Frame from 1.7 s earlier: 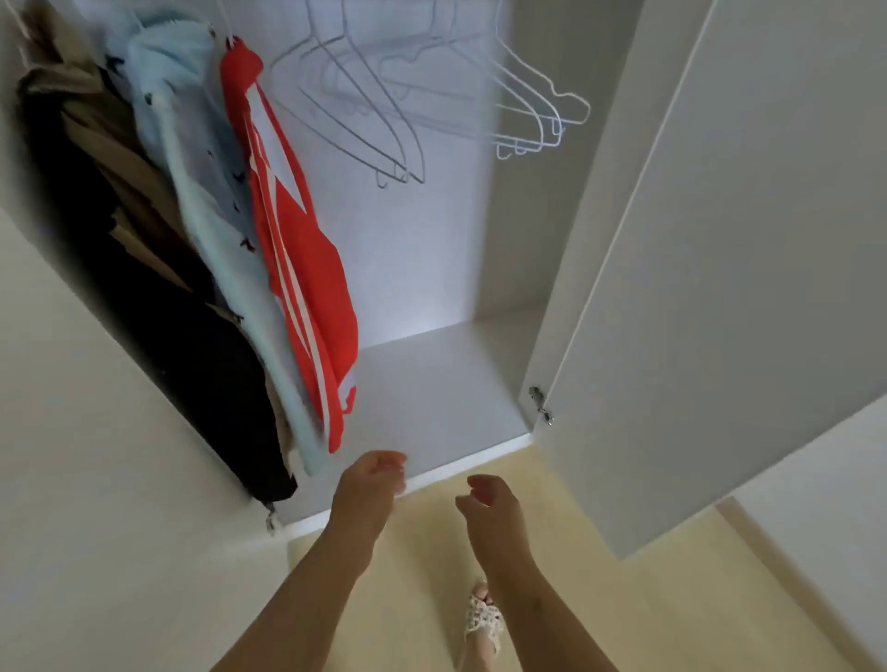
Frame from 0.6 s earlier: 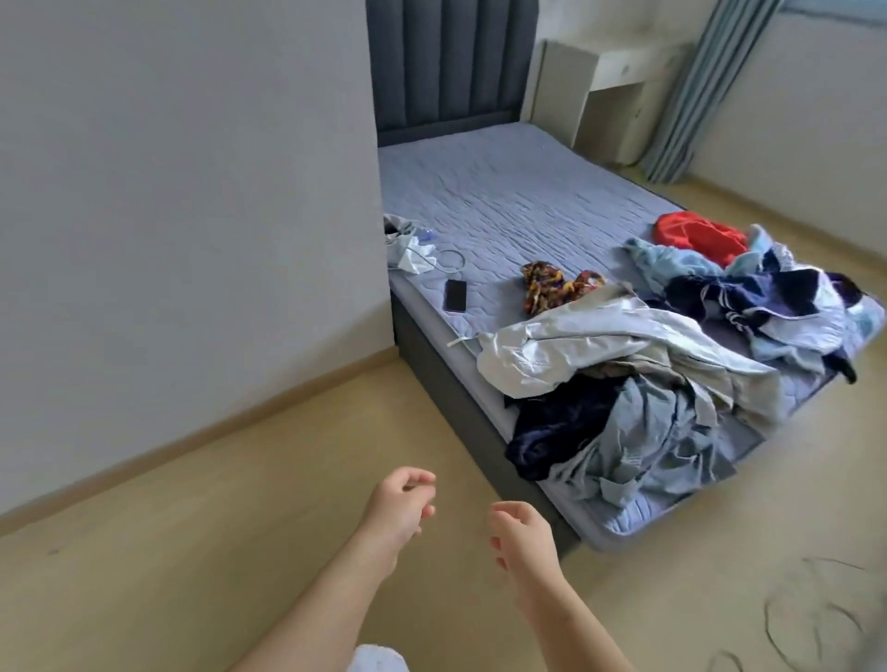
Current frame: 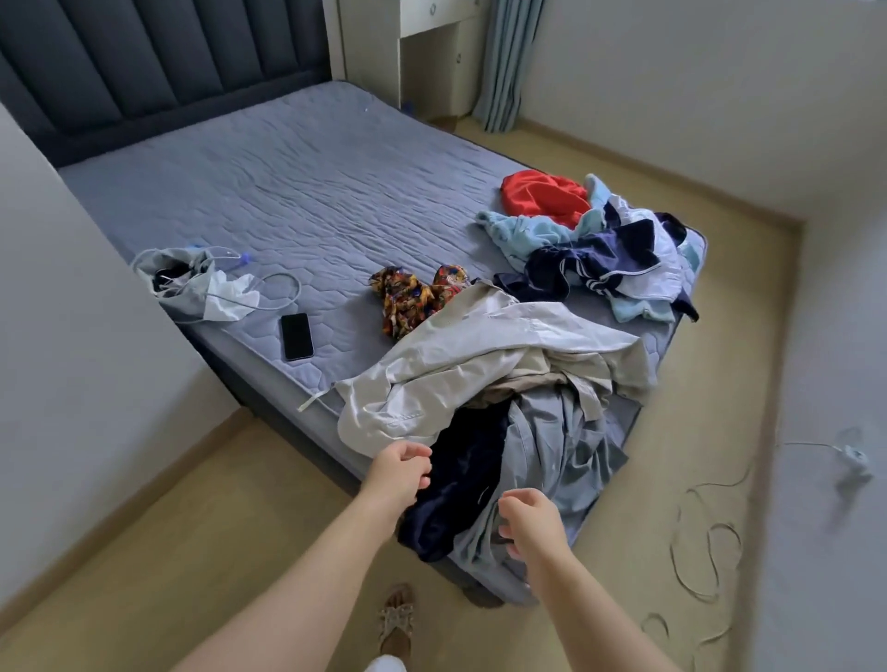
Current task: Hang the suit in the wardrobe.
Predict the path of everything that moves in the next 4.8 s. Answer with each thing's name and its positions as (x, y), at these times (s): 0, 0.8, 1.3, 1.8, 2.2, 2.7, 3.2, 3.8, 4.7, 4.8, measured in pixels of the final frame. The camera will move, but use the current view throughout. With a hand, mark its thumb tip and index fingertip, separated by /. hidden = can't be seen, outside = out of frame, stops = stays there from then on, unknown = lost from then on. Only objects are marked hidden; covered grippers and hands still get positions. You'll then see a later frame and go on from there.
grey collared jacket: (552, 457) (552, 457) (551, 452) (556, 417) (521, 348) (583, 247) (602, 49) (517, 305) (504, 242) (512, 174)
left hand: (419, 457)/(430, 450) (490, 442)/(497, 436) (519, 464)/(518, 473) (494, 378)/(504, 384) (468, 265)/(500, 252) (592, 125)/(578, 107) outside (545, 251)/(516, 218) outside outside
right hand: (503, 503)/(496, 493) (569, 450)/(560, 451) (596, 471)/(586, 471) (558, 389)/(547, 389) (539, 309)/(567, 309) (603, 43)/(619, 42) outside (545, 184)/(557, 189) (510, 99)/(511, 114) outside

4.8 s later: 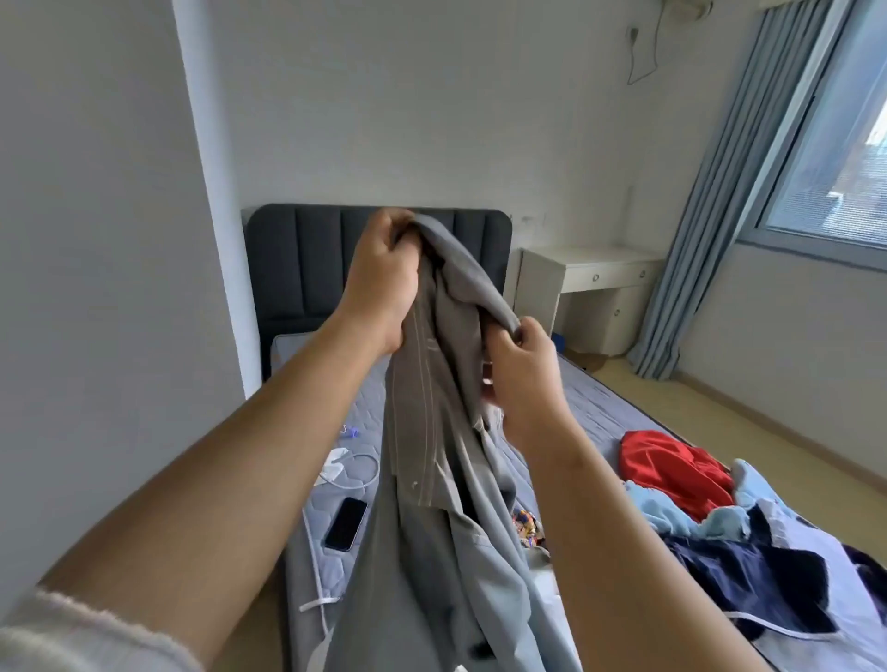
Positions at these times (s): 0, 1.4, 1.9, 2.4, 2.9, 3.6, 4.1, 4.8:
grey collared jacket: (443, 485) outside hidden hidden hidden hidden hidden hidden
left hand: (410, 226)/(424, 217) outside unknown
right hand: (489, 324)/(490, 341) (105, 655)/outside unknown

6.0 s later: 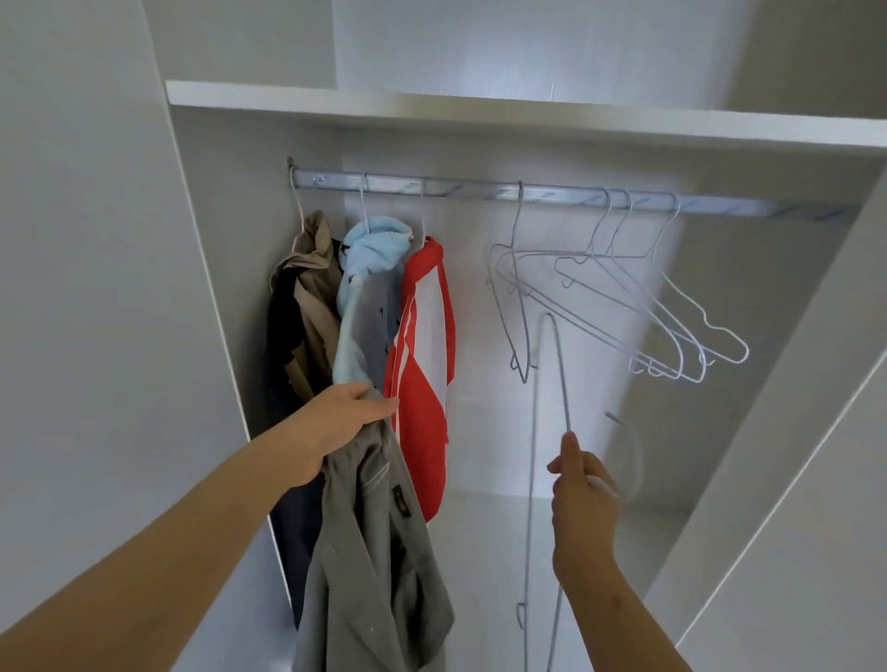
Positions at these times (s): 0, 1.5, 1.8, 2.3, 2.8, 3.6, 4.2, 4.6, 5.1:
grey collared jacket: (371, 554) (363, 514) (357, 512) (424, 495) (354, 472) (279, 459) (333, 457) (369, 480) (421, 468)
white wire hanger: (550, 478) (459, 455) (459, 458) (503, 437) (465, 338) (393, 286) (336, 308) (394, 384) (448, 352)
left hand: (399, 398)/(392, 417) (365, 316)/(380, 321) (392, 334)/(406, 337) (471, 380)/(455, 363) (399, 267)/(386, 252) (286, 199)/(287, 188) (227, 229)/(232, 232) (305, 310)/(266, 321) (372, 311)/(362, 308)
right hand: (567, 432)/(550, 470) (505, 394)/(501, 418) (500, 379)/(489, 359) (504, 369)/(506, 399) (532, 375)/(526, 380) (388, 509)/(384, 487) (484, 390)/(479, 404) (538, 374)/(528, 390) (510, 352)/(509, 371)

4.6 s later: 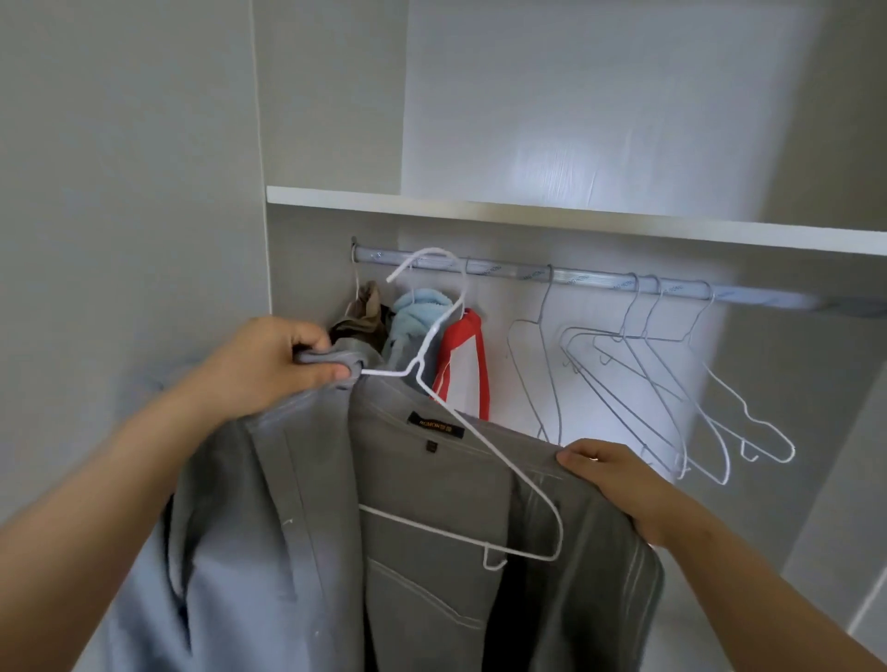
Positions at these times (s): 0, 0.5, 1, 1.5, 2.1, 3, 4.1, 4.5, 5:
grey collared jacket: (381, 533) (430, 528) (433, 540) (449, 556) (447, 563) (527, 604) (530, 560) (506, 409) (459, 380)
white wire hanger: (413, 443) (464, 419) (455, 448) (457, 456) (504, 465) (557, 497) (515, 453) (521, 339) (502, 308)
left hand: (345, 371)/(312, 378) (401, 376)/(393, 372) (340, 359)/(342, 363) (433, 419)/(411, 437) (431, 424)/(420, 424) (521, 450)/(495, 459) (435, 420)/(451, 419) (453, 347)/(467, 338) (444, 362)/(458, 344)
right hand: (554, 449)/(544, 464) (523, 425)/(521, 443) (523, 438)/(536, 442) (521, 435)/(526, 438) (545, 396)/(528, 437) (573, 448)/(591, 486) (508, 463)/(502, 472) (509, 351)/(506, 354) (486, 331)/(482, 316)

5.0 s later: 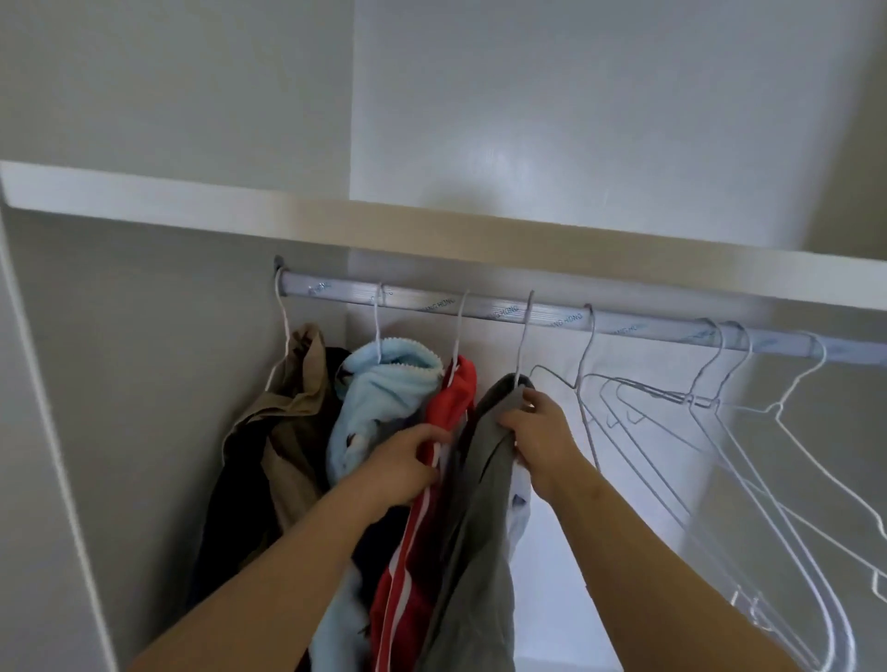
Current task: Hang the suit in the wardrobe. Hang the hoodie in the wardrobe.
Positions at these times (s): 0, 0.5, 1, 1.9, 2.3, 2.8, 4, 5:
grey collared jacket: (478, 540) (489, 581) outside hidden hidden hidden hidden hidden
left hand: (434, 469)/(457, 439) (434, 493)/(449, 480) outside unknown
right hand: (501, 418)/(495, 395) (499, 482)/(515, 450) outside unknown

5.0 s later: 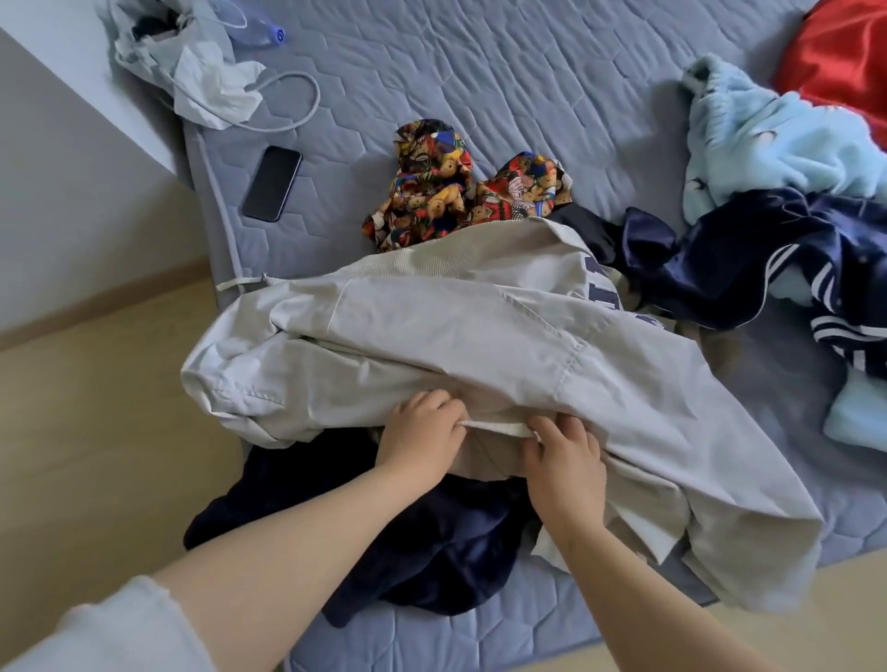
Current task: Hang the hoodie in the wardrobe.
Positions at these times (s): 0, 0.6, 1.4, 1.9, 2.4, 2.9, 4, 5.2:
cream jacket with ribbed hem: (499, 360) (499, 353) hidden (445, 366) (455, 395) (460, 403) (503, 452) (463, 474)
left hand: (462, 415)/(464, 415) outside unknown
right hand: (532, 433)/(532, 413) outside unknown

